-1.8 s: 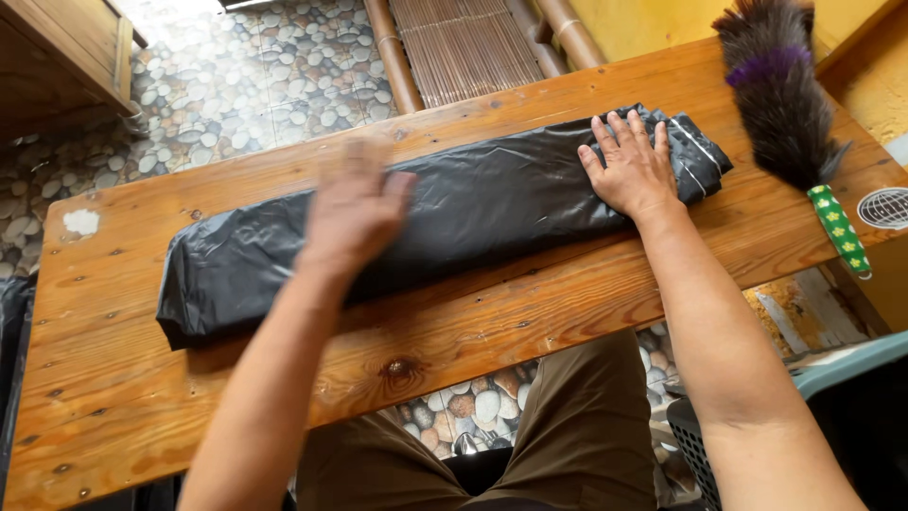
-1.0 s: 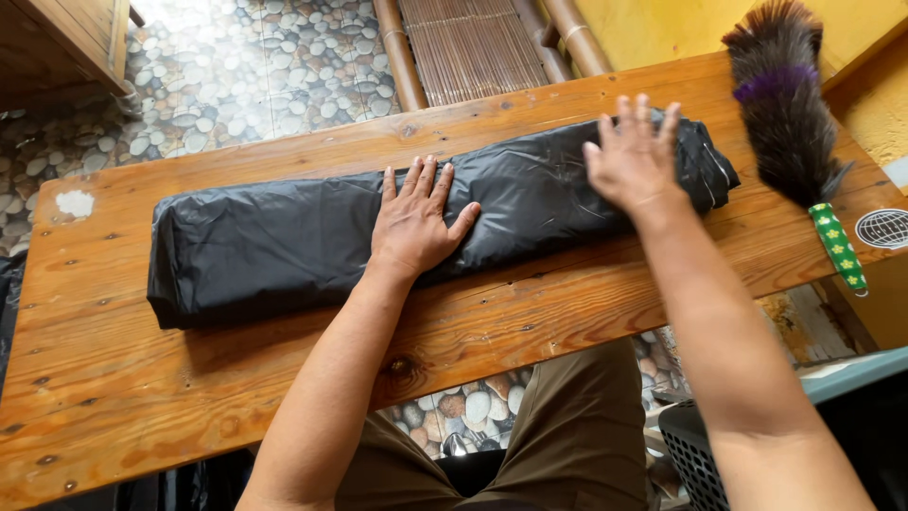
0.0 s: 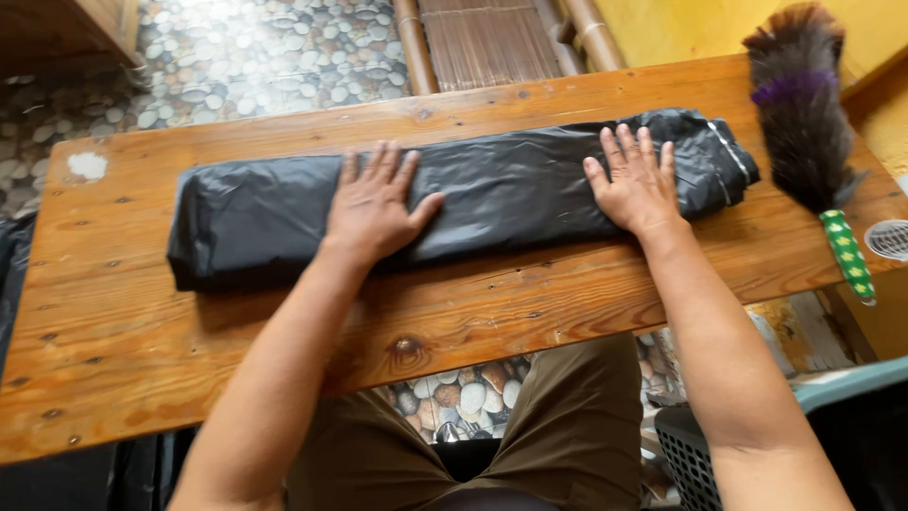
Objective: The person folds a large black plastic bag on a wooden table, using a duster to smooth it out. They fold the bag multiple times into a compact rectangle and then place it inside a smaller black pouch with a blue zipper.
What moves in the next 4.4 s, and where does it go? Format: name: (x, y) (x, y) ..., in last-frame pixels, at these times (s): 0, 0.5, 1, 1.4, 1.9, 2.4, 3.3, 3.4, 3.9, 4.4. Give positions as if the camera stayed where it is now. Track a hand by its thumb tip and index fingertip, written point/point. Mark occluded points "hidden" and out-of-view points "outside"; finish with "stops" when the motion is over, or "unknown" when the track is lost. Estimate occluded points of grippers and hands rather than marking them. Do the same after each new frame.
folded black plastic bag: (461, 199) (483, 195) (493, 195) (482, 198) (469, 199) (475, 199) (474, 198) (471, 198) (465, 204) (479, 194)
feather duster with green handle: (809, 145) (809, 145) (809, 145) (809, 145) (809, 145) (811, 143) (557, 264) (487, 293) (479, 290) (400, 311)
left hand: (442, 198)/(415, 156) (259, 205)/(243, 175) (190, 187)/(173, 162) (315, 204)/(285, 160) (309, 211)/(274, 172) (305, 209)/(274, 169) (244, 177)/(245, 160) (242, 177)/(244, 160) (251, 182)/(241, 162) (239, 180)/(247, 165)
right hand: (587, 162)/(605, 135) (591, 161)/(611, 136) (594, 162)/(612, 134) (602, 165)/(621, 135) (636, 156)/(658, 128) (813, 199)/(862, 175) (589, 327)/(625, 287) (528, 370)/(551, 318) (558, 368)/(556, 312) (469, 417)/(452, 353)

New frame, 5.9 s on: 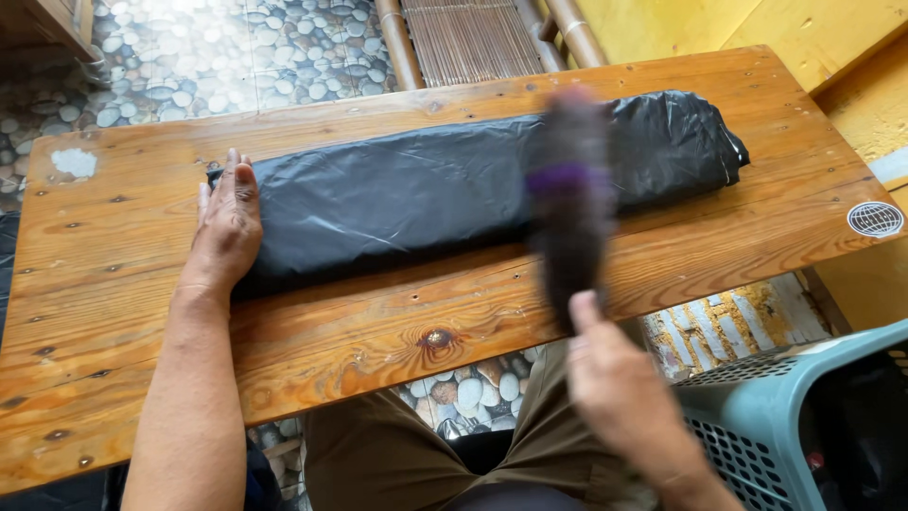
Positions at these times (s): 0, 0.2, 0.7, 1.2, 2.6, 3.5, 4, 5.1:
folded black plastic bag: (487, 183) (487, 178) (479, 187) (490, 183) (468, 194) (488, 249) (492, 252) (486, 173)
feather duster with green handle: (572, 248) (365, 344) (754, 228) (425, 293) (782, 102) stops
left hand: (246, 171)/(247, 160) (239, 171)/(246, 160) (268, 180)/(238, 157) (246, 171)/(245, 158) (279, 203)/(268, 167) (293, 247)/(286, 233) (286, 242)/(287, 216) (308, 280)/(308, 235)
right hand: (577, 345)/(579, 298) (446, 431)/(421, 367) (738, 294)/(751, 267) (507, 375)/(482, 319) (635, 134)/(606, 104) (650, 167)/(656, 169) (665, 168)/(682, 160) (722, 185)/(702, 164)

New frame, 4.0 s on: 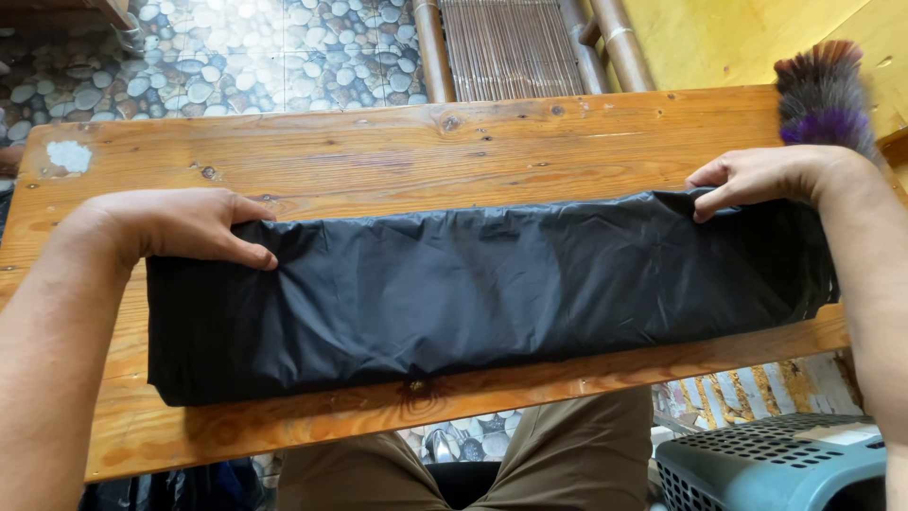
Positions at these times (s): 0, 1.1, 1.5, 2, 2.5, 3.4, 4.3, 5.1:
folded black plastic bag: (494, 291) (497, 204) (501, 215) (504, 216) (503, 215) (494, 210) (498, 214) (535, 221)
feather duster with green handle: (834, 139) (834, 139) (848, 190) (599, 281) (626, 305) (875, 202) (896, 232) (896, 232)
left hand: (273, 264)/(281, 230) (292, 305)/(296, 259) (295, 301)/(293, 266) (297, 296)/(289, 268) (294, 296)/(292, 273) (289, 296)/(283, 276) (276, 301)/(283, 276) (227, 259)/(240, 241)
right hand: (699, 215)/(719, 209) (762, 239)/(741, 212) (853, 263)/(877, 268) (605, 322)/(611, 276) (644, 366)/(638, 372) (861, 255)/(892, 237) (662, 250)/(633, 205) (711, 179)/(716, 168)

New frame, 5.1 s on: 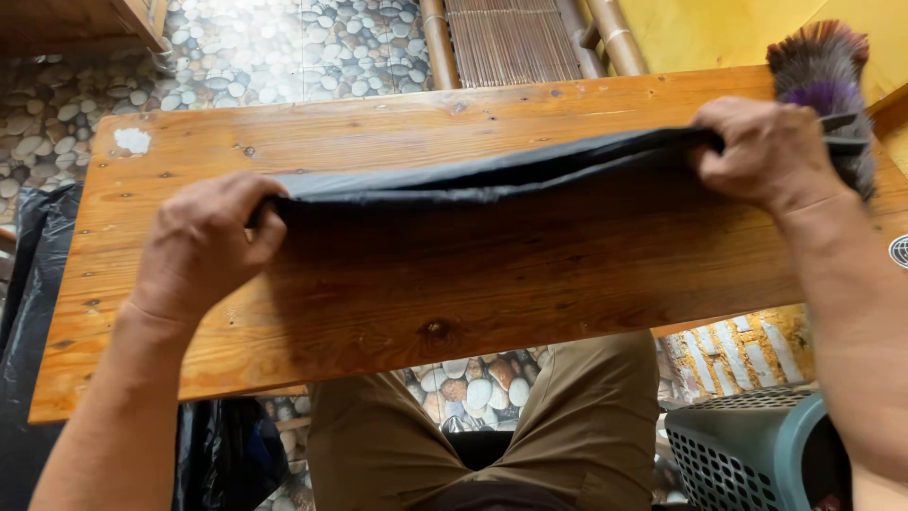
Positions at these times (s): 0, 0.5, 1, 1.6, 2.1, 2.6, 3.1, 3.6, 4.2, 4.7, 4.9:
folded black plastic bag: (532, 177) (527, 211) (522, 208) (531, 208) (543, 198) (539, 197) (537, 199) (522, 203) (544, 200) (539, 198) (534, 201)
left hand: (269, 210)/(280, 195) (307, 185)/(298, 192) (438, 202)/(420, 156) (392, 201)/(363, 157) (355, 198)/(331, 157) (357, 198)/(331, 160) (394, 186)/(378, 137) (451, 211)/(427, 160) (351, 206)/(329, 160) stops
right hand: (692, 140)/(696, 131) (635, 139)/(641, 139) (626, 144)/(627, 144) (639, 149)/(632, 146) (641, 142)/(634, 139) (494, 188)/(502, 142) (489, 199)/(496, 156) (654, 157)/(674, 134) (677, 153)/(703, 131) (692, 149)/(707, 134) (470, 167)/(457, 127)

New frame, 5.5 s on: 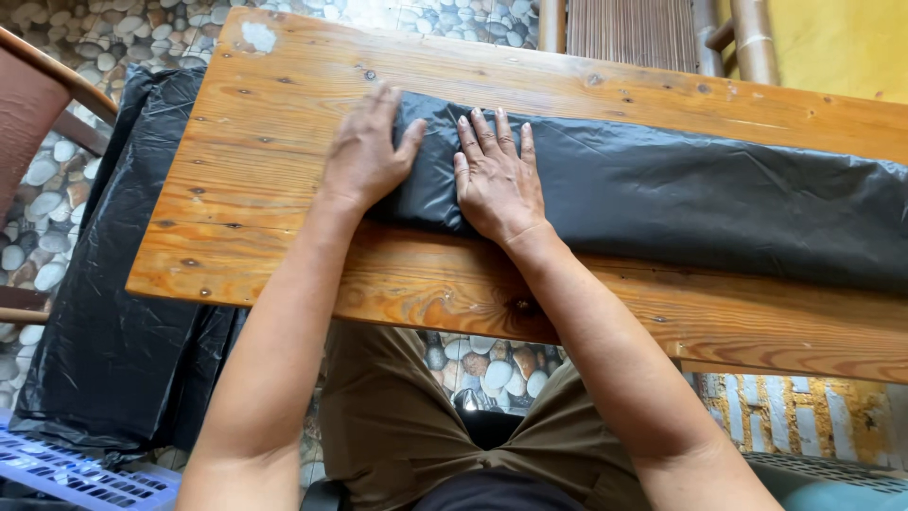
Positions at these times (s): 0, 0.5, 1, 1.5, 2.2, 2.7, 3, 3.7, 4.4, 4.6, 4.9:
folded black plastic bag: (645, 194) (645, 195) (648, 196) (656, 197) (681, 197) (716, 207) (720, 206) stops
left hand: (423, 123)/(399, 90) (397, 153)/(375, 162) (376, 202)/(336, 202) (467, 173)/(429, 151) (465, 177)/(450, 148) (487, 211)/(498, 142) (497, 198)/(515, 157) (526, 177)/(520, 149) (561, 169)/(543, 134) (557, 176)/(543, 132) (551, 177)/(543, 134)
right hand: (457, 160)/(460, 121) (457, 154)/(462, 116) (459, 155)/(463, 118) (462, 152)/(466, 114) (462, 162)/(465, 117) (535, 104)/(509, 106) (572, 95)/(564, 73) (534, 151)/(541, 117) (610, 116)/(619, 75) (606, 98)/(603, 68) (555, 116)/(559, 94)

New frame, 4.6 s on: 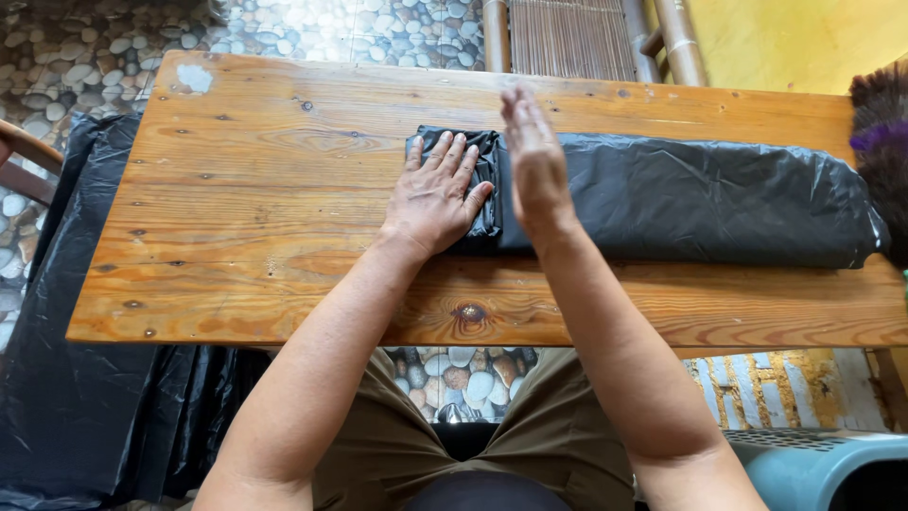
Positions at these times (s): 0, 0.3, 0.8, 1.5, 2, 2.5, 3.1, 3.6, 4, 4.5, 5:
left hand: (490, 187)/(475, 147) (484, 189)/(474, 149) (486, 190)/(475, 150) (486, 178)/(499, 146) (487, 183)/(500, 148) (489, 182)/(500, 148) (495, 160)/(496, 158) (488, 150)/(506, 126) (430, 165)/(394, 169) (438, 174)/(403, 178) (451, 189)/(419, 160)
right hand: (520, 112)/(517, 85) (479, 132)/(484, 111) (476, 191)/(476, 147) (480, 232)/(488, 189) (485, 228)/(491, 214) (475, 238)/(480, 221) (445, 273)/(449, 224) (422, 266)/(442, 213) (430, 261)/(445, 210) (445, 260)/(457, 213) (439, 249)/(461, 190)

